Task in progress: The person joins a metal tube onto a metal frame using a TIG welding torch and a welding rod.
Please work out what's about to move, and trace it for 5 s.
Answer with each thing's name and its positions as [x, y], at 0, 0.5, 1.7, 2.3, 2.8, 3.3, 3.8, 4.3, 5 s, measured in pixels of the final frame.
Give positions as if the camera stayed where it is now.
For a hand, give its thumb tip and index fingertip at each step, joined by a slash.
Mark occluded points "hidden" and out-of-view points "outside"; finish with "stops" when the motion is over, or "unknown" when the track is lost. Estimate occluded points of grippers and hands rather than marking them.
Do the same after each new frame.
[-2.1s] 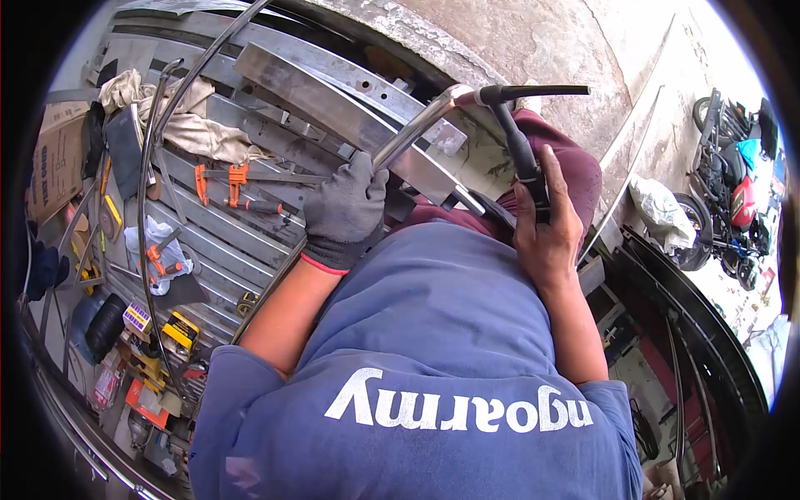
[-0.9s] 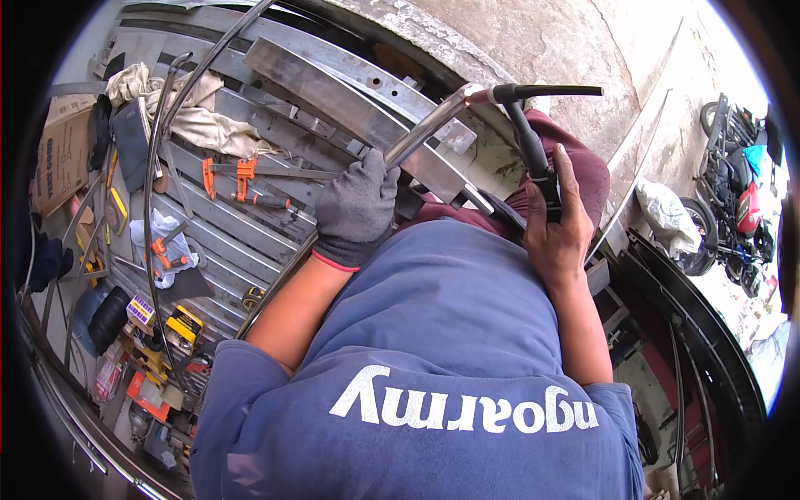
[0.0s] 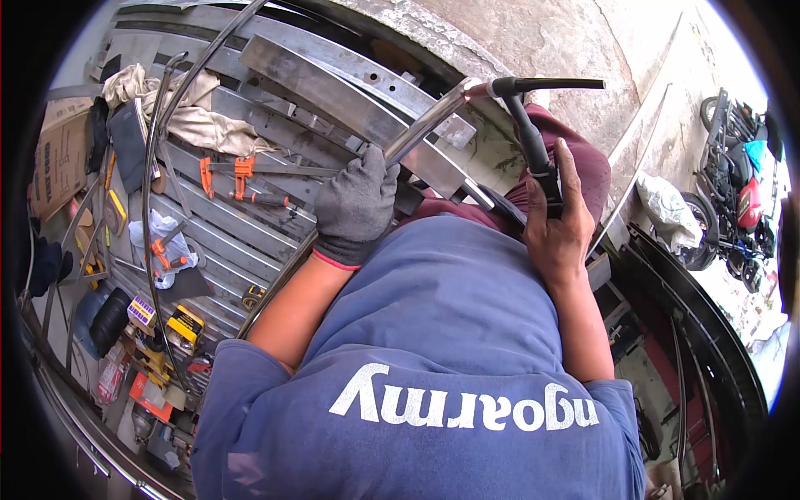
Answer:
black TIG welding torch with cable: [531, 140] [533, 141] [625, 211] [616, 293] [544, 335] [482, 337] [368, 304] [334, 258] [332, 265]
long steel tube with bent ends: [394, 152] [393, 152] [341, 141] [225, 303] [225, 303] [225, 303] [225, 303] [225, 303] [227, 313]
left hand: [395, 165]/[376, 162] [396, 165]/[377, 162] [389, 167]/[361, 163] outside/[496, 495] outside [414, 471]/[423, 469] [288, 445]/[280, 438] [233, 394]/[210, 394] [221, 360]/[214, 359]
right hand: [533, 183]/[561, 140] [537, 182]/[564, 139] [611, 252]/[663, 245] [596, 337]/[646, 332] [532, 373]/[574, 366] [480, 386]/[492, 369] [380, 352]/[379, 337] [339, 301]/[342, 293] [338, 309]/[343, 290]

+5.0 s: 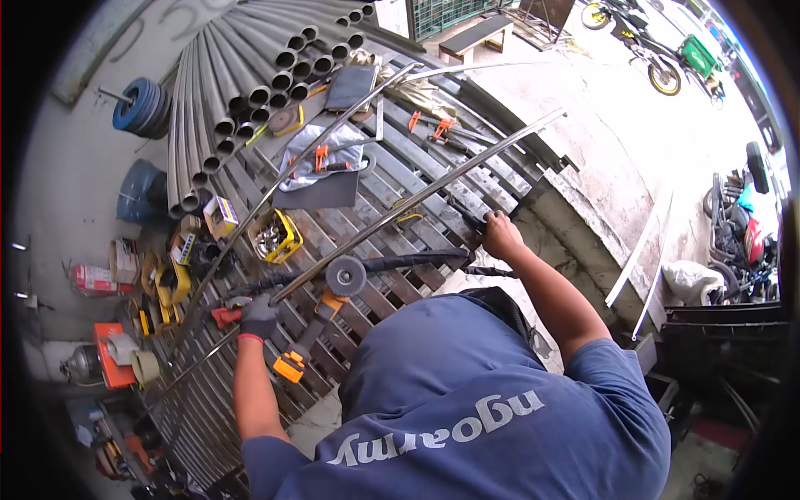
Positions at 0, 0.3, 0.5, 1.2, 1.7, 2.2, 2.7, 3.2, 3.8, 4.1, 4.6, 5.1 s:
long steel tube with bent ends: [322, 262] [283, 268] [275, 278] [277, 338] [251, 402] [251, 433] [391, 498] outside outside [327, 494] outside outside
left hand: [277, 307]/[267, 304] [258, 302]/[249, 295] [256, 305]/[248, 300] [237, 390]/[203, 387] [200, 424]/[204, 416] [214, 470]/[215, 458] outside/[213, 491] outside outside outside outside outside
right hand: [479, 239]/[488, 221] [472, 223]/[485, 191] [400, 266]/[394, 227] [349, 329]/[342, 306] [399, 392]/[382, 393] [511, 462]/[495, 463] outside outside outside outside outside outside

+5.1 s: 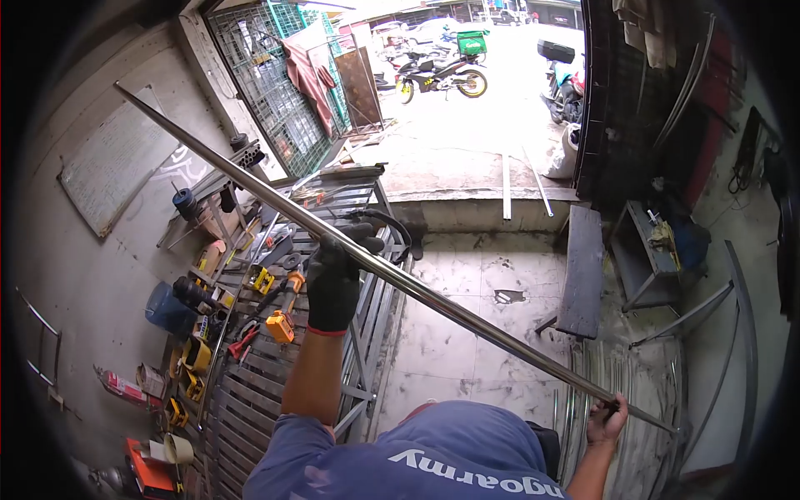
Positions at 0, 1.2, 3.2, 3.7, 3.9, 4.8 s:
long steel tube with bent ends: [400, 279] [487, 245] hidden [289, 202] [301, 212] [315, 265]
left hand: [316, 236]/[357, 227] [439, 189]/[471, 204] unknown
right hand: [621, 393]/[614, 397] [637, 473]/[628, 472] unknown

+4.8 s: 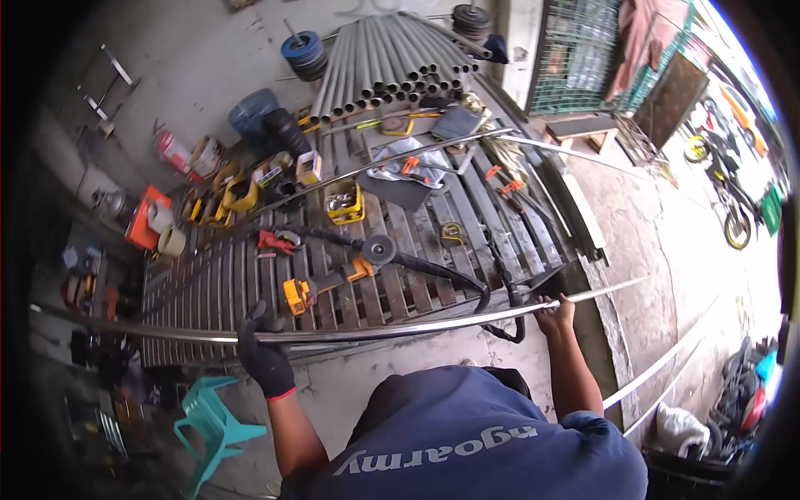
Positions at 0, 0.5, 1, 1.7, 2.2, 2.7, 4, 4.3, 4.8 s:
black TIG welding torch with cable: [508, 279] [508, 279] [508, 279] [508, 279] [508, 279] [508, 279] [690, 260] [740, 272] [690, 207]
long steel tube with bent ends: [356, 334] [324, 299] [371, 274] [340, 249] [342, 239] [349, 239] [480, 219] [488, 207] [557, 196]
left hand: [246, 324]/[259, 306] [263, 296]/[273, 287] [229, 278]/[235, 275] [219, 263]/[226, 264] [222, 254]/[228, 256] [225, 253]/[227, 255] [428, 240]/[436, 217] [483, 214]/[490, 200] [561, 202]/[547, 195]
right hand: [560, 293]/[550, 295] [548, 276]/[535, 274] [491, 249]/[485, 251] [422, 221]/[418, 227] [403, 221]/[404, 224] [409, 231]/[415, 232] [682, 284]/[695, 283] [717, 280]/[734, 285] [683, 224]/[705, 210]

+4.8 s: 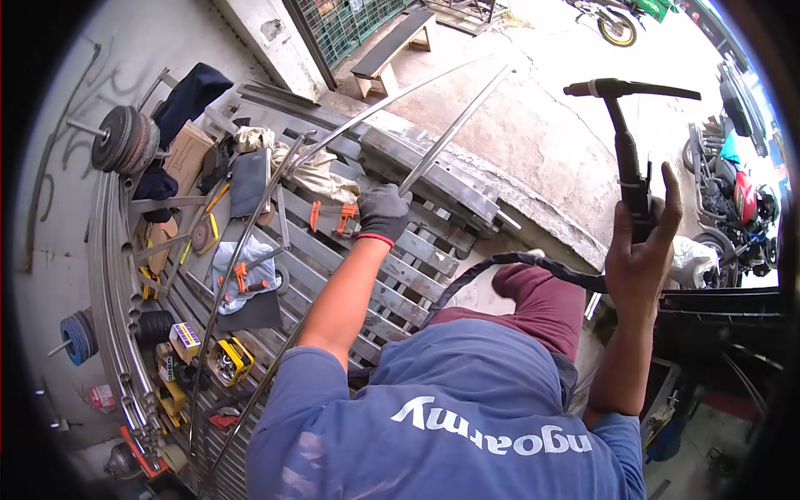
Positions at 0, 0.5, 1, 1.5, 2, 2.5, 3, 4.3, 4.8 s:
black TIG welding torch with cable: [628, 156] [520, 146] [492, 167] [505, 134] [496, 130] [488, 129] [482, 130] stops
long steel tube with bent ends: [402, 190] [363, 246] [392, 188] [392, 197] [399, 188] [406, 175] [403, 182] [406, 175] [406, 175]
left hand: [411, 195]/[390, 197] [367, 257]/[348, 260] [400, 192]/[386, 193] [398, 200]/[388, 210] [407, 189]/[394, 194] [406, 175]/[406, 191] [403, 182]/[397, 195] [402, 173]/[407, 193] [403, 172]/[407, 193]
right hand: [625, 205]/[663, 166] [513, 185]/[536, 164] [482, 207]/[504, 188] [497, 174]/[518, 154] [489, 171]/[505, 149] [483, 170]/[498, 146] [480, 168]/[495, 145] stops

